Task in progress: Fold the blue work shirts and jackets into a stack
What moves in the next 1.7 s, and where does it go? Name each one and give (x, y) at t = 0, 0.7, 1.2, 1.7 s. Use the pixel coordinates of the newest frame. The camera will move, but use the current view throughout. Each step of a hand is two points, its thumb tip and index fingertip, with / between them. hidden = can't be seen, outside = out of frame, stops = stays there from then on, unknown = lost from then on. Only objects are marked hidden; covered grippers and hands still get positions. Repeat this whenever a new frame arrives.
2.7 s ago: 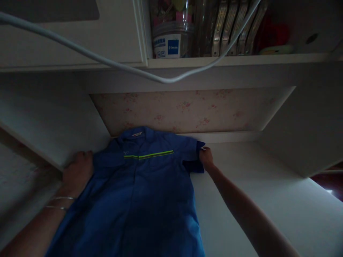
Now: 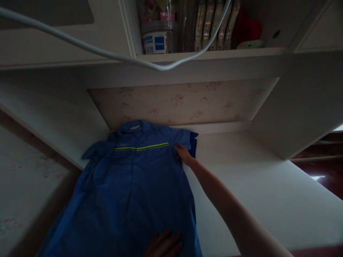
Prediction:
light blue work shirt with thin green stripe: (134, 193) (186, 212) (207, 212) (197, 196)
right hand: (175, 146)/(177, 144) (222, 140)/(230, 132) (234, 166)/(234, 156) (195, 144)/(194, 139)

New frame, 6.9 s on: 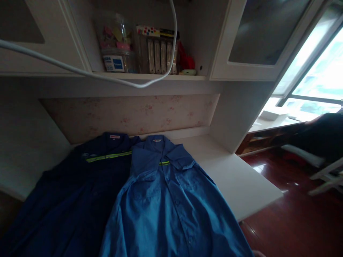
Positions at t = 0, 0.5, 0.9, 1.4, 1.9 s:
light blue work shirt with thin green stripe: hidden hidden hidden (181, 185) (193, 172)

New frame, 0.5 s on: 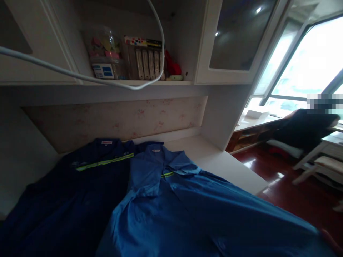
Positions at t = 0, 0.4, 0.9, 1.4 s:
light blue work shirt with thin green stripe: hidden hidden (176, 184) (187, 171)

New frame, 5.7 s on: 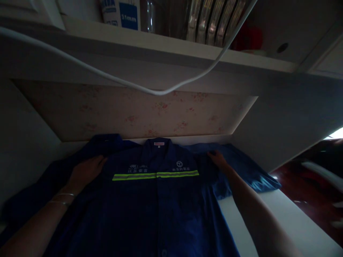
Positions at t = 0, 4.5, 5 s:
navy work shirt with reflective stripe: (155, 207) outside outside
right hand: (208, 154)/(209, 154) outside (276, 206)/(260, 188)

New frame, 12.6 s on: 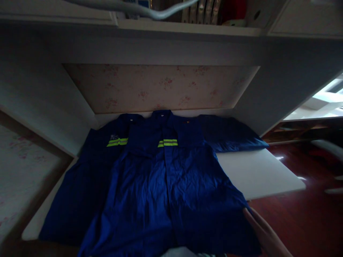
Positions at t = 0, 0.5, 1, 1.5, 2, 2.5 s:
dark blue work jacket with reflective stripe: (169, 189) (172, 183) (176, 174) (167, 158) (171, 150) (224, 127)

